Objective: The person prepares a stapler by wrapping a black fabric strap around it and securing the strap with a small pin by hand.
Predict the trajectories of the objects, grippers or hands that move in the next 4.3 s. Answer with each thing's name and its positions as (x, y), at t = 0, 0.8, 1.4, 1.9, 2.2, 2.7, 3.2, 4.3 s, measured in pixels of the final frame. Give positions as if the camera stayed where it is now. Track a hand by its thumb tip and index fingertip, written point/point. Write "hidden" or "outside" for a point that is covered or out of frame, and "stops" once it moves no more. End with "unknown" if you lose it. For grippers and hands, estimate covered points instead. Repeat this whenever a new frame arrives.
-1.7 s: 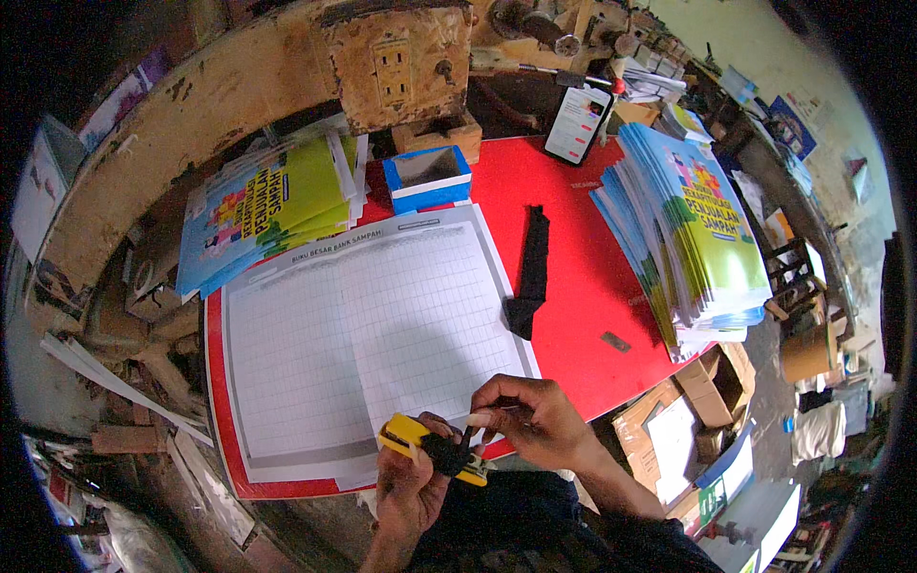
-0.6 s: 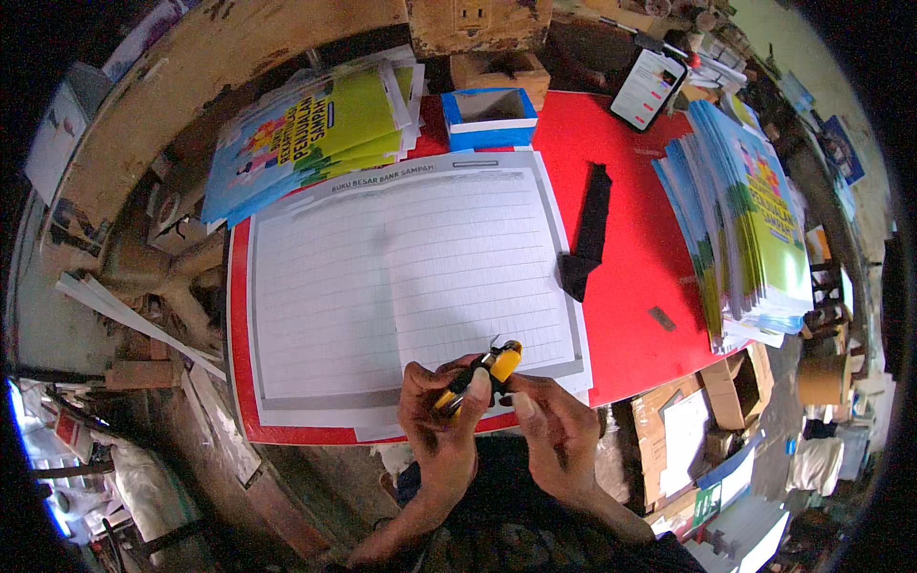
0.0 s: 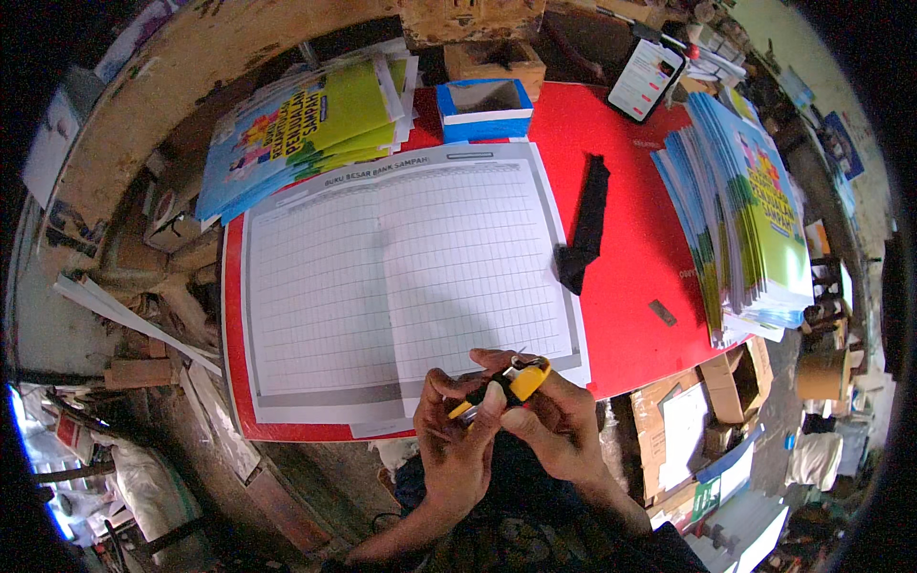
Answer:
yellow stapler: (500, 393) (598, 373) (586, 379) (585, 382) (603, 376) (598, 391) (583, 393) (594, 382)
black fabric strap: (497, 391) (598, 372) (581, 379) (581, 381) (604, 371) (598, 392) (584, 389) (588, 383)
left hand: (485, 398)/(470, 394) (523, 421)/(506, 405) (551, 434)/(566, 410) (548, 439)/(562, 426) (554, 454)/(543, 435) (582, 434)/(556, 408) (556, 411)/(546, 411) (541, 440)/(569, 410)
right hand: (503, 412)/(494, 361) (630, 331)/(586, 377) (623, 348)/(571, 375) (623, 347)/(567, 371) (638, 344)/(599, 375) (629, 352)/(582, 377) (612, 361)/(561, 341) (634, 353)/(570, 336)

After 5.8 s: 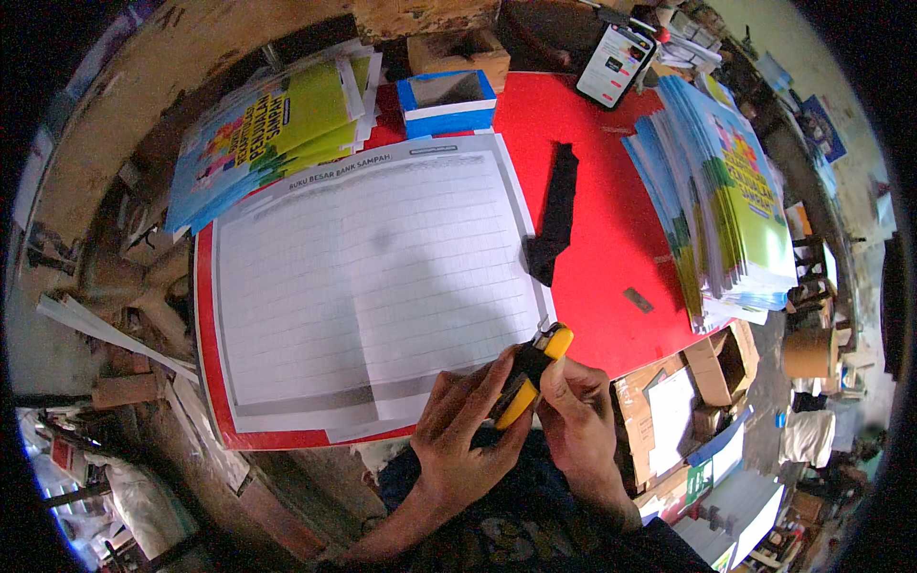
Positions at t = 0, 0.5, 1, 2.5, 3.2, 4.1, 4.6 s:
yellow stapler: (532, 374) (533, 377) (540, 385) (544, 388) (552, 391) (557, 369) (507, 369)
black fabric strap: (532, 364) (534, 363) (545, 360) (542, 371) (553, 373) (548, 369) (498, 375)
left hand: (517, 402)/(504, 346) (520, 410)/(509, 353) (528, 411)/(523, 362) (531, 439)/(537, 413) (547, 449)/(536, 410) (525, 407)/(507, 348) (499, 397)/(486, 347)
right hand: (548, 364)/(518, 367) (555, 363)/(523, 372) (587, 347)/(528, 349) (589, 356)/(528, 358) (601, 356)/(534, 358) (571, 379)/(545, 359) (501, 394)/(511, 366)

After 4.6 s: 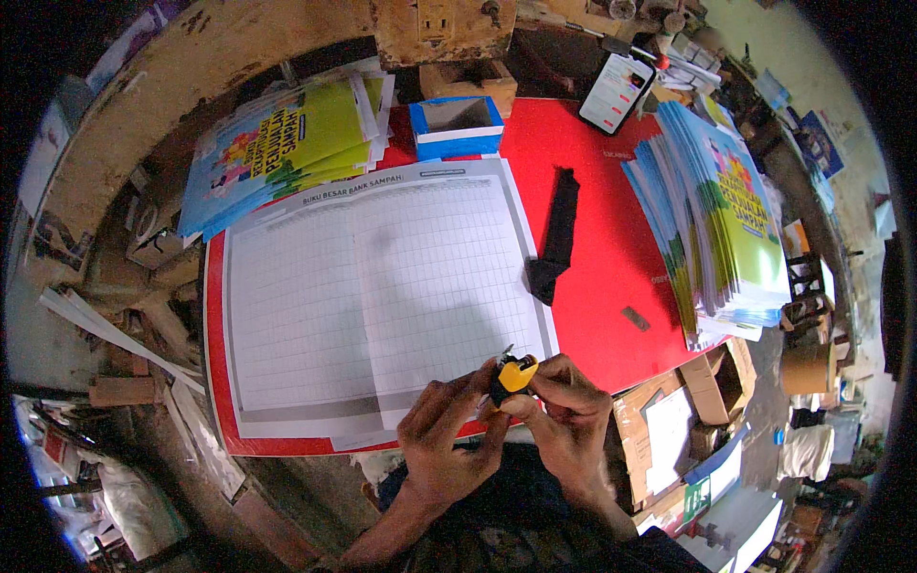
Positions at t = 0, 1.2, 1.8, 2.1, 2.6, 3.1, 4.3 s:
yellow stapler: (510, 381) (461, 401) (455, 380) (455, 379) (410, 375) (408, 381) (434, 386)
black fabric strap: (502, 387) (468, 404) (461, 396) (460, 390) (399, 379) (397, 383) (442, 402)
left hand: (501, 408)/(491, 359) (447, 405)/(471, 379) (447, 402)/(451, 378) (456, 394)/(459, 376) (426, 383)/(404, 357) (417, 387)/(398, 370) (458, 408)/(442, 372)
right hand: (503, 405)/(514, 378) (511, 394)/(505, 382) (488, 397)/(489, 396) (488, 395)/(490, 390) (584, 189)/(606, 163) (596, 134)/(618, 123) (459, 401)/(456, 384)

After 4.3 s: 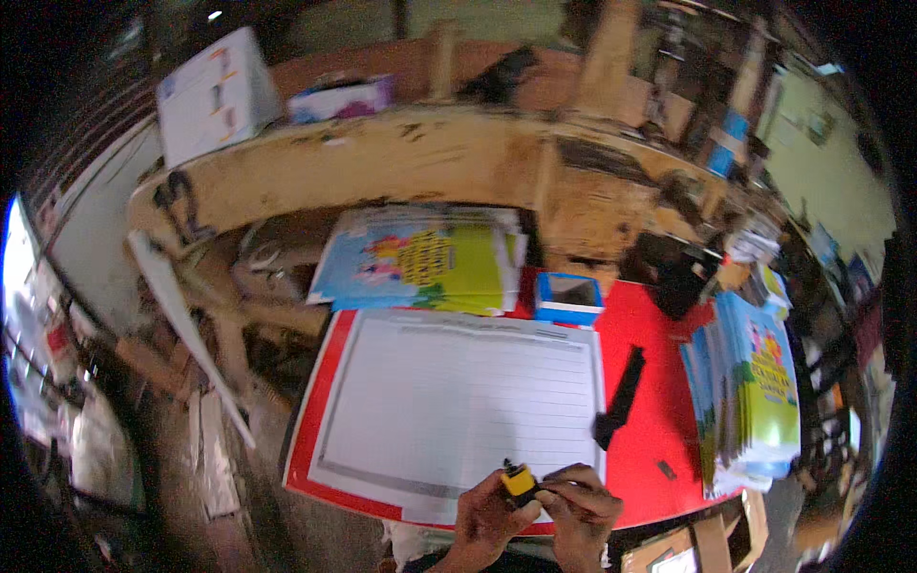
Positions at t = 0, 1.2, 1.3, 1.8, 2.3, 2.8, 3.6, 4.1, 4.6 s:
yellow stapler: (519, 486) (503, 461) (508, 461) (527, 474) (568, 530) (555, 522) (547, 493) stops
black fabric strap: (523, 497) (503, 469) (507, 468) (526, 476) (543, 499) (561, 521) (546, 496) stops
left hand: (534, 504)/(525, 478) (502, 474)/(500, 454) (505, 473)/(503, 453) (518, 489)/(518, 466) (534, 535)/(544, 520) (549, 537)/(545, 511) (523, 490)/(535, 491) (535, 499)/(546, 493) (531, 505)/(540, 489)
right hand: (538, 498)/(540, 485) (528, 496)/(530, 483) (530, 497)/(534, 481) (539, 525)/(537, 501) (572, 528)/(565, 521) (573, 509)/(569, 500) (615, 485)/(607, 487) (592, 512)/(593, 507) (579, 514)/(587, 504)

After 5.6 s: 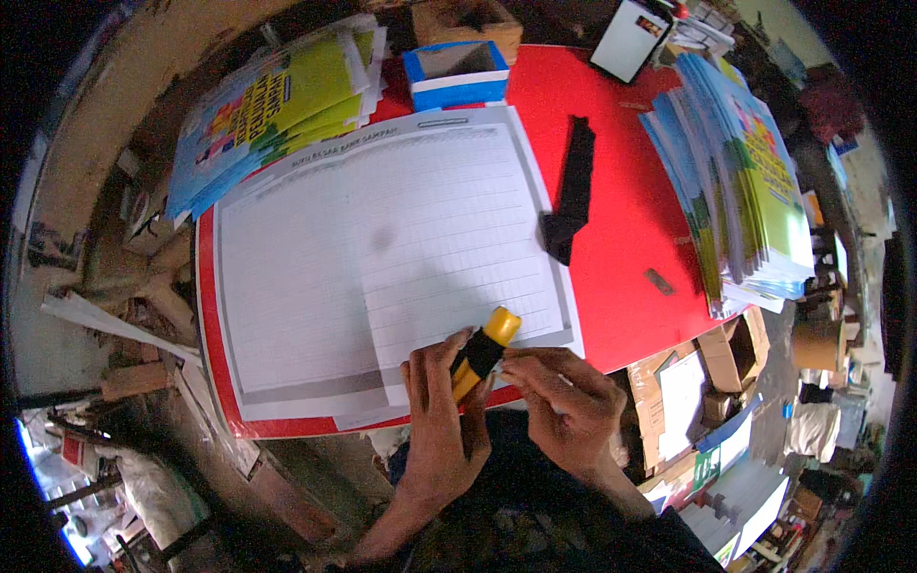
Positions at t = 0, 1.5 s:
yellow stapler: (481, 354) (321, 375)
black fabric strap: (481, 352) (313, 381)
left hand: (476, 392)/(466, 336) (317, 385)/(311, 375)
right hand: (523, 378)/(509, 358) (433, 376)/(414, 349)

